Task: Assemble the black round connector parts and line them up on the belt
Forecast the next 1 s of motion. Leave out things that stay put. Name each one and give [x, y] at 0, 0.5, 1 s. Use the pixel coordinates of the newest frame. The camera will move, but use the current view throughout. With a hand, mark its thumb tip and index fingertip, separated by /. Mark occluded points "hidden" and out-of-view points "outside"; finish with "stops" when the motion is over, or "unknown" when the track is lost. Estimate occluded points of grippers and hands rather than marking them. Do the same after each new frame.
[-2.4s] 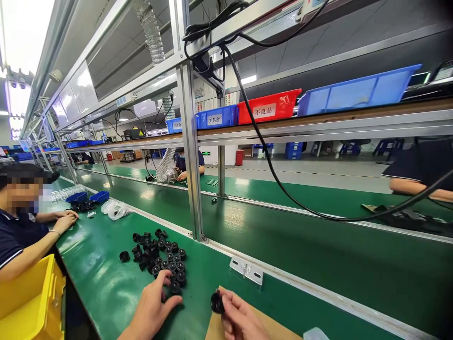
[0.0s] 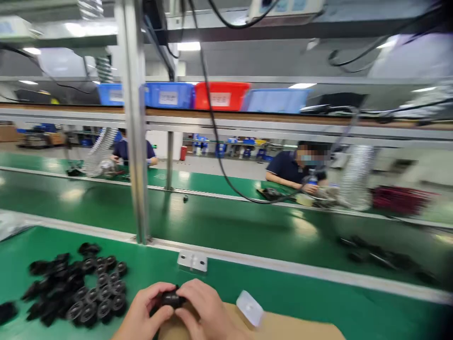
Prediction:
right hand: [177, 310]/[173, 297] [173, 304]/[173, 287] [186, 306]/[179, 285]

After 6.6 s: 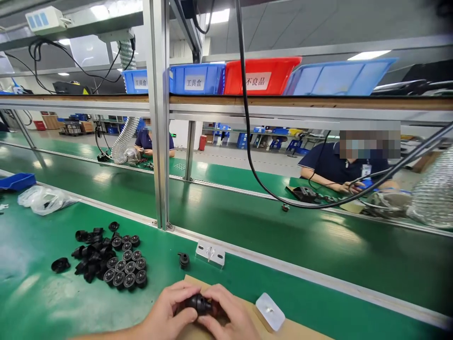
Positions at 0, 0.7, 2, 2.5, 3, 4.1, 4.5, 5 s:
black connector cap: [204, 305] [204, 308] hidden hidden [201, 275] [192, 269] stops
black round connector body: [193, 303] [192, 306] hidden [193, 306] [194, 275] [192, 275] [192, 275] hidden
bunch of black round connectors: [126, 265] [126, 265] [126, 265] [126, 265] [126, 265] [119, 273] [120, 273] [117, 267]
left hand: [196, 315]/[207, 301] [196, 317]/[201, 297] [201, 335]/[202, 308] [199, 328]/[197, 295] [193, 311]/[196, 270] [115, 231]/[125, 232] [113, 230]/[123, 233] [107, 226]/[124, 231]

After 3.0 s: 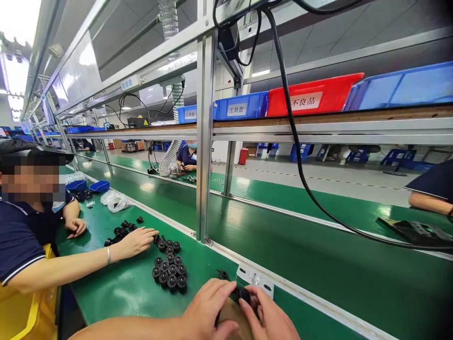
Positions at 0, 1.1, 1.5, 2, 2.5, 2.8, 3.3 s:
black connector cap: [243, 297] [233, 287] [233, 287] [233, 287] hidden hidden hidden
bunch of black round connectors: [170, 266] [166, 267] [167, 268] [165, 261] [165, 267] [165, 275] [168, 274]
left hand: [234, 331]/[238, 286] [163, 230]/[170, 234] [161, 229]/[167, 234] [157, 225]/[169, 232] [157, 224]/[170, 232] [157, 225]/[171, 232] [169, 234]/[180, 245]
right hand: [242, 296]/[242, 291] [174, 309]/[172, 276] [167, 317]/[165, 283] [140, 309]/[151, 275] [156, 288]/[165, 265] [162, 268]/[167, 254] [189, 243]/[186, 238]

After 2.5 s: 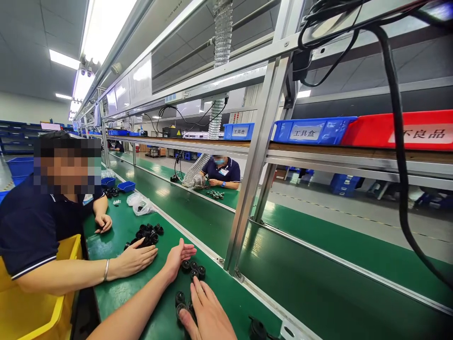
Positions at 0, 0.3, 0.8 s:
bunch of black round connectors: [190, 288] [189, 298] [192, 298]
left hand: [183, 236]/[195, 247] [184, 236]/[195, 248] [197, 251]/[206, 266]
right hand: [180, 311]/[188, 285] [188, 289]/[192, 272] [220, 268]/[213, 260]

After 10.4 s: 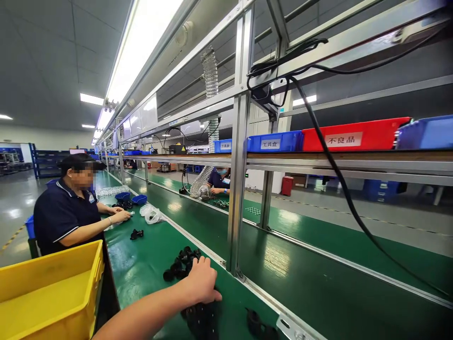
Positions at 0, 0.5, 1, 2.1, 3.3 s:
left hand: [223, 303]/[216, 282] [214, 298]/[216, 274] outside outside outside

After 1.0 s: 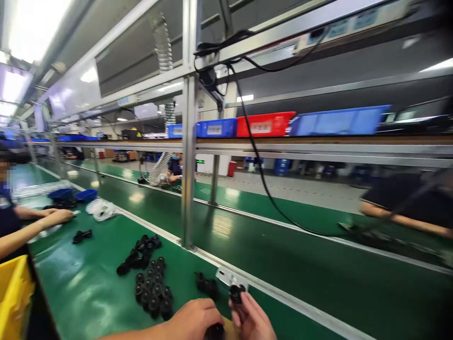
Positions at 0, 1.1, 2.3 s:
black connector cap: [237, 294] [231, 312] [234, 310]
black round connector body: [214, 331] [217, 309] [218, 305]
left hand: outside/[224, 334] [222, 319]/[226, 297] [221, 316]/[222, 297]
right hand: [242, 298]/[237, 297] [232, 321]/[226, 306] [235, 321]/[230, 305]

